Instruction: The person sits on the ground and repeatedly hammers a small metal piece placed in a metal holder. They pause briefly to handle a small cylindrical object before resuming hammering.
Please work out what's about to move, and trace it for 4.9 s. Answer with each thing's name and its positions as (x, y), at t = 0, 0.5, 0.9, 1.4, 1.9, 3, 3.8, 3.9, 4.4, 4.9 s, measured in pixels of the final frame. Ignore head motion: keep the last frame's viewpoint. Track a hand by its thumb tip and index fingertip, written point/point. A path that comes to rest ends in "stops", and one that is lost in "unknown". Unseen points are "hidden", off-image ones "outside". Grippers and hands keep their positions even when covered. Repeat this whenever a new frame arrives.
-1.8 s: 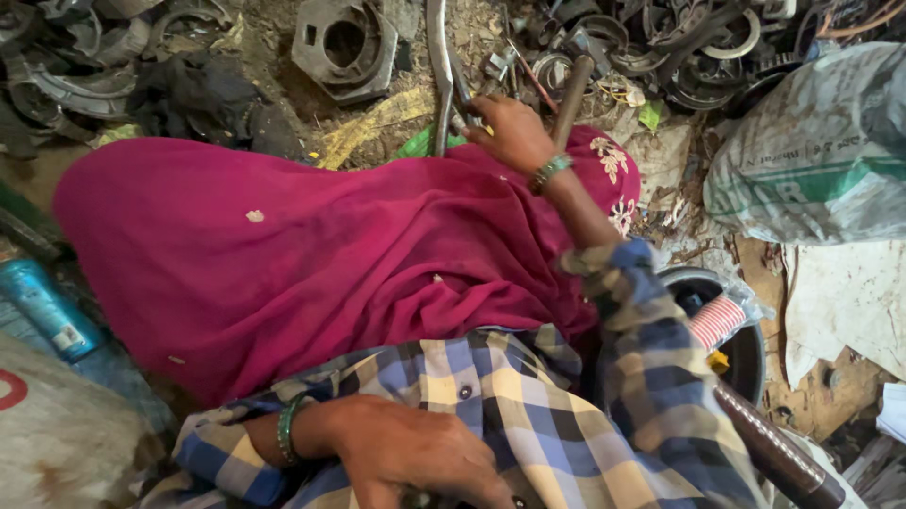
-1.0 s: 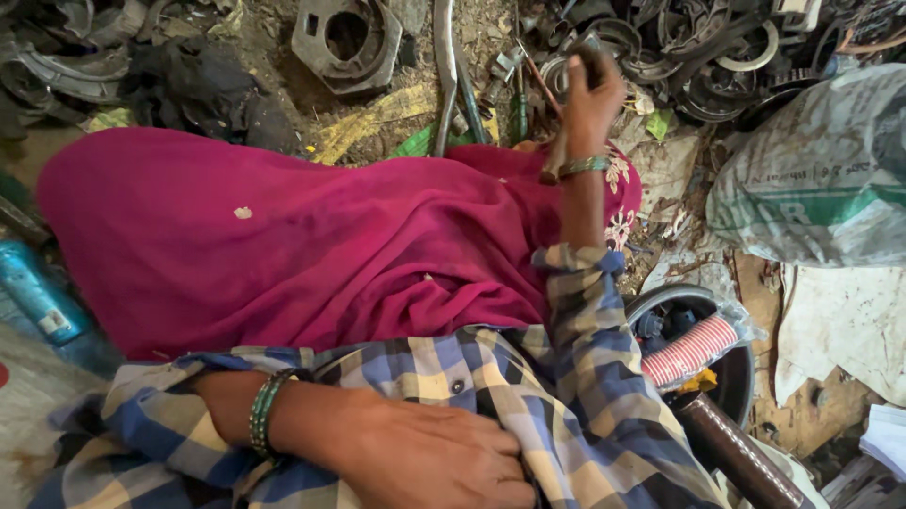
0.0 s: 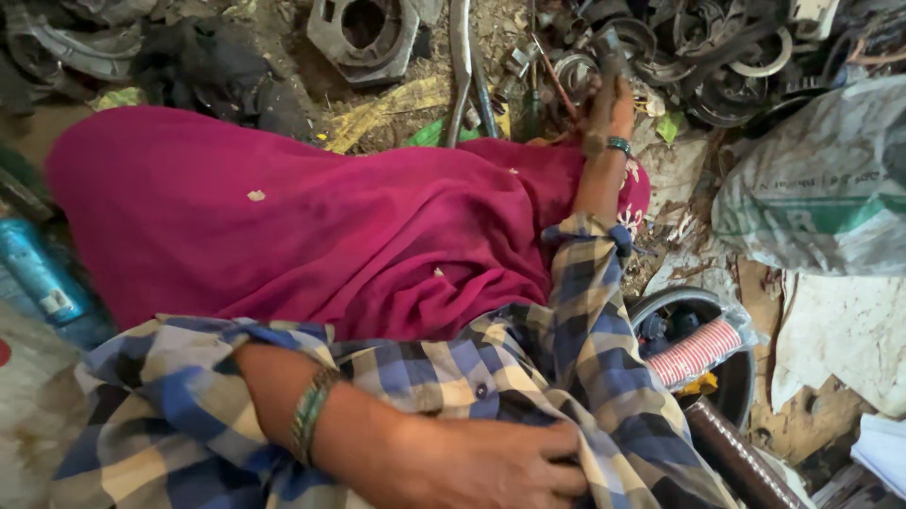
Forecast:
wooden-handled sledge hammer: (604, 91) (581, 108) (572, 55) (455, 45) (445, 43) outside (436, 26) (447, 30) (477, 21) outside
left hand: (517, 505)/(536, 487) (401, 57)/(386, 30) (407, 75)/(389, 33) (398, 61)/(400, 55) (396, 67)/(399, 61) (405, 82)/(402, 61) (404, 79)/(402, 64) (401, 78)/(402, 61) (408, 80)/(402, 63) (413, 79)/(404, 61)
right hand: (610, 68)/(599, 68) (600, 51)/(593, 49) (538, 79)/(587, 44) (444, 76)/(473, 42) (444, 74)/(479, 25) outside (445, 49)/outside (441, 67)/(465, 15) (460, 46)/(482, 10) outside

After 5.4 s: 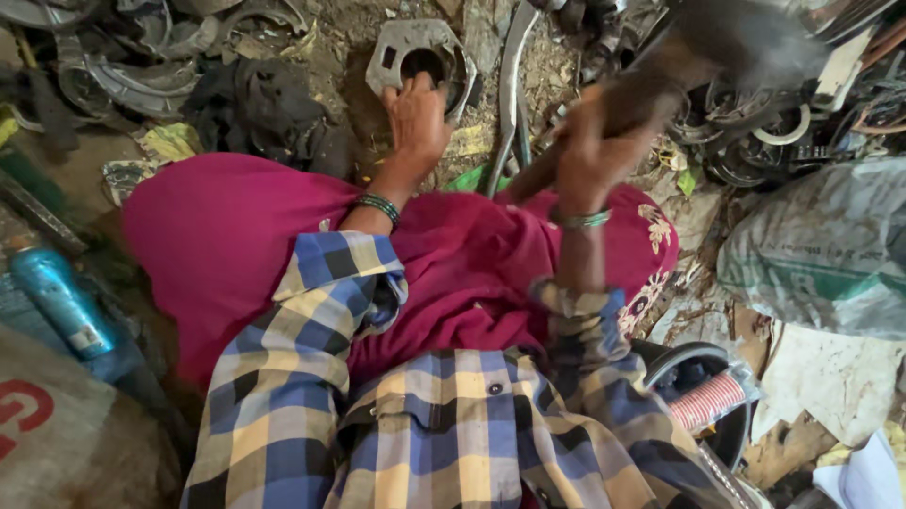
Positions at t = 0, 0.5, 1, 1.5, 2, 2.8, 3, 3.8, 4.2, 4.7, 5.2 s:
wooden-handled sledge hammer: (648, 93) (548, 100) (495, 115) (734, 105) (682, 105) (725, 98) (491, 126) (522, 118) (718, 115) (679, 94) (532, 112)
left hand: (447, 119)/(444, 98) (440, 116)/(442, 100) (447, 121)/(445, 96) (445, 118)/(442, 92) (448, 115)/(444, 86) (453, 118)/(444, 83) (447, 114)/(444, 91) (435, 114)/(441, 94) (449, 114)/(445, 80) (435, 108)/(444, 92) (432, 102)/(439, 88)
right hand: (587, 96)/(639, 80) (520, 136)/(544, 115) (496, 132)/(533, 112) (629, 90)/(678, 77) (613, 111)/(673, 94) (614, 103)/(675, 87) (500, 142)/(527, 120) (499, 151)/(525, 128) (614, 97)/(651, 86) (621, 91)/(696, 89) (503, 145)/(538, 123)

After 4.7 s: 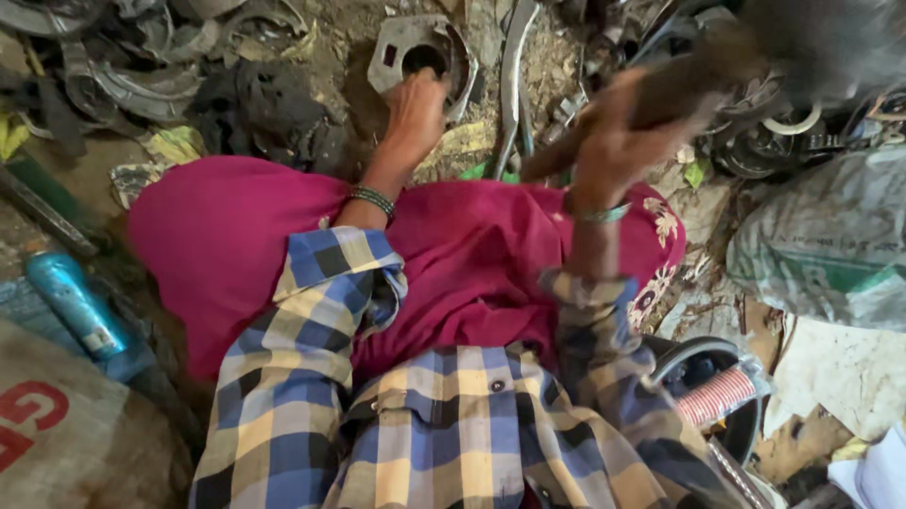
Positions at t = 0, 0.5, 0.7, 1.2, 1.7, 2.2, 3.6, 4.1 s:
wooden-handled sledge hammer: (682, 85) (534, 106) (704, 102) (549, 106) (499, 107) (714, 98) (721, 117) (595, 106)
left hand: (437, 105)/(445, 88) (433, 99)/(441, 84) (440, 103)/(449, 71) (436, 102)/(447, 74) (432, 101)/(442, 82) (448, 111)/(448, 73) (450, 106)/(450, 69) (449, 98)/(447, 62)
right hand: (622, 83)/(699, 78) (505, 140)/(540, 117) (622, 94)/(681, 81) (517, 131)/(553, 107) (498, 123)/(523, 101) (620, 101)/(691, 95) (624, 115)/(678, 103) (550, 127)/(585, 102)

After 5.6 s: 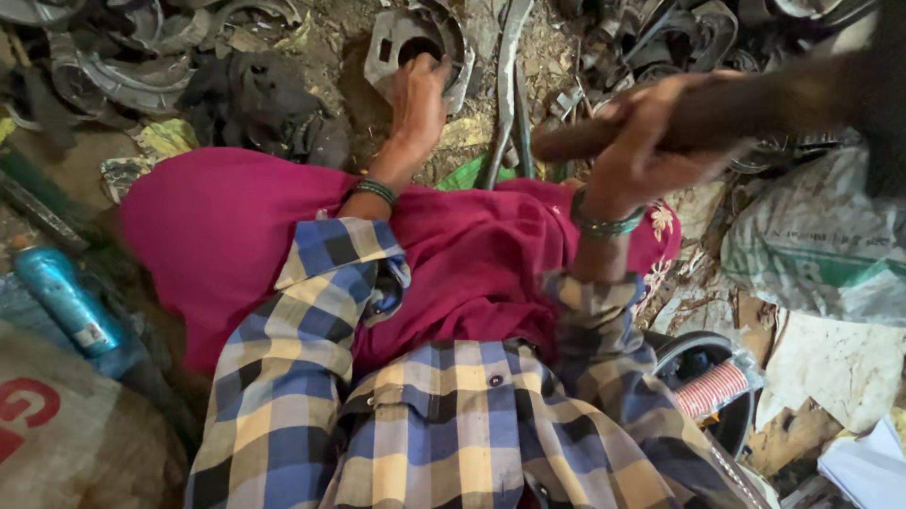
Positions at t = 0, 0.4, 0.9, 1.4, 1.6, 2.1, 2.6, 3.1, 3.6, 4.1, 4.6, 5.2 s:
wooden-handled sledge hammer: (750, 105) (517, 111) (543, 114) (709, 112) (504, 113) (693, 117) (613, 111) (499, 116) (499, 120) (499, 122) (525, 118) (507, 124)
left hand: (440, 97)/(449, 55) (432, 86)/(449, 55) (441, 95)/(448, 66) (438, 96)/(449, 62) (437, 93)/(446, 69) (450, 103)/(448, 61) (448, 96)/(447, 59) (436, 92)/(439, 58) (440, 89)/(433, 50) (443, 114)/(435, 65) (417, 91)/(421, 96) (418, 89)/(420, 93)
right hand: (637, 100)/(695, 90) (493, 146)/(528, 118) (509, 130)/(539, 97) (606, 102)/(655, 96) (499, 132)/(522, 111) (592, 107)/(627, 101) (564, 124)/(614, 103) (477, 146)/(504, 130) (478, 143)/(504, 127) (478, 140)/(502, 123) (499, 139)/(525, 116) (487, 146)/(513, 121)

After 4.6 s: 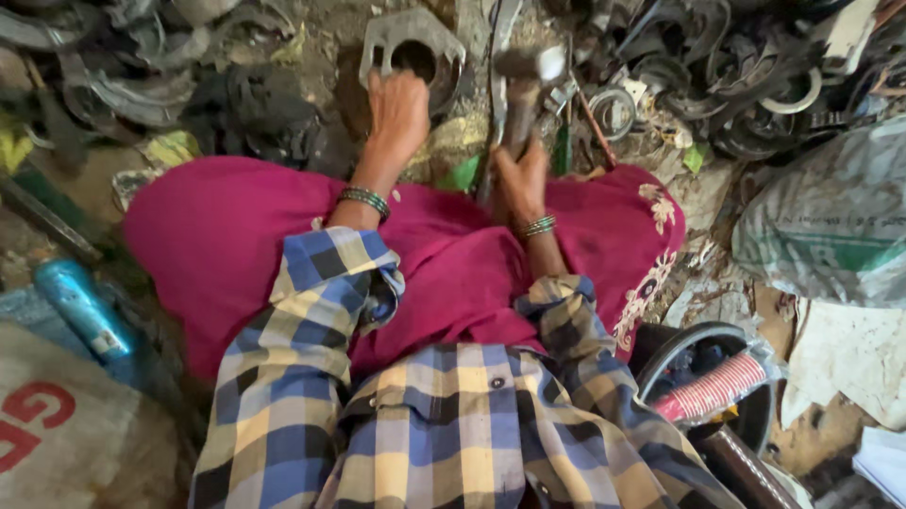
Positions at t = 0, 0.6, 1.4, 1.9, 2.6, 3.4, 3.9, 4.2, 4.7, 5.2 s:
wooden-handled sledge hammer: (520, 116) (503, 124) (492, 116) (499, 127) (498, 130) (500, 127) (499, 126) (596, 105) (533, 102) (491, 125)
left hand: (414, 97)/(417, 101) (414, 95)/(417, 99) (404, 98)/(407, 95) (427, 72)/(431, 63) (401, 89)/(392, 47) (440, 113)/(429, 58) (424, 101)/(428, 79) (431, 104)/(430, 97) (426, 104)/(427, 94) (428, 110)/(427, 85)
right hand: (495, 138)/(520, 114) (484, 146)/(509, 120) (478, 145)/(497, 132) (483, 149)/(491, 141) (481, 147)/(489, 140) (482, 143)/(489, 136) (482, 137)/(501, 122) (550, 117)/(582, 93) (507, 130)/(533, 109) (479, 155)/(504, 128)

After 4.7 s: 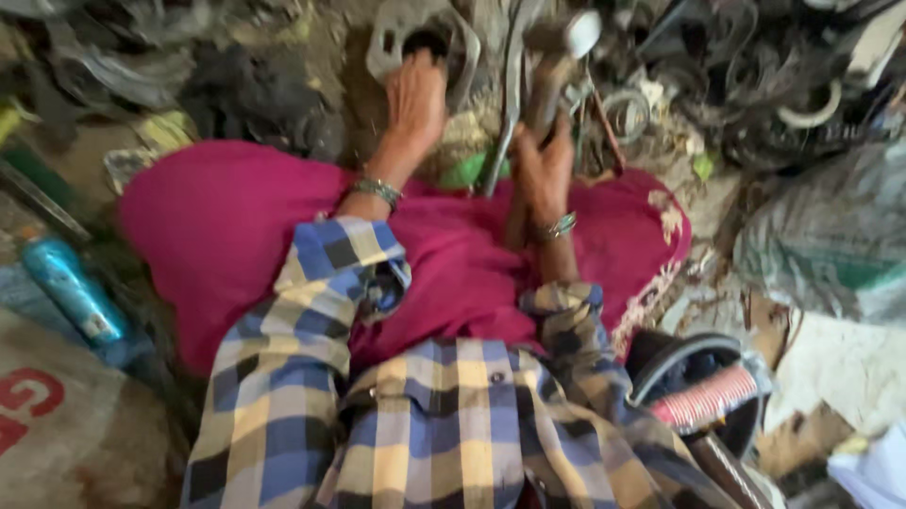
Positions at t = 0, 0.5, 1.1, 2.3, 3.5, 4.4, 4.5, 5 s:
wooden-handled sledge hammer: (546, 99) (501, 119) (552, 117) (655, 126) (529, 113) (617, 114) (669, 122) (557, 106)
left hand: (435, 93)/(437, 82) (437, 100)/(437, 74) (438, 79)/(444, 65) (432, 94)/(446, 55) (422, 78)/(434, 43) (436, 96)/(449, 60) (437, 99)/(449, 61) (442, 79)/(445, 60)
right hand: (518, 126)/(545, 105) (487, 149)/(513, 123) (515, 136)/(548, 102) (588, 126)/(637, 109) (505, 140)/(533, 119) (570, 134)/(619, 110) (599, 128)/(652, 109) (526, 137)/(559, 112)

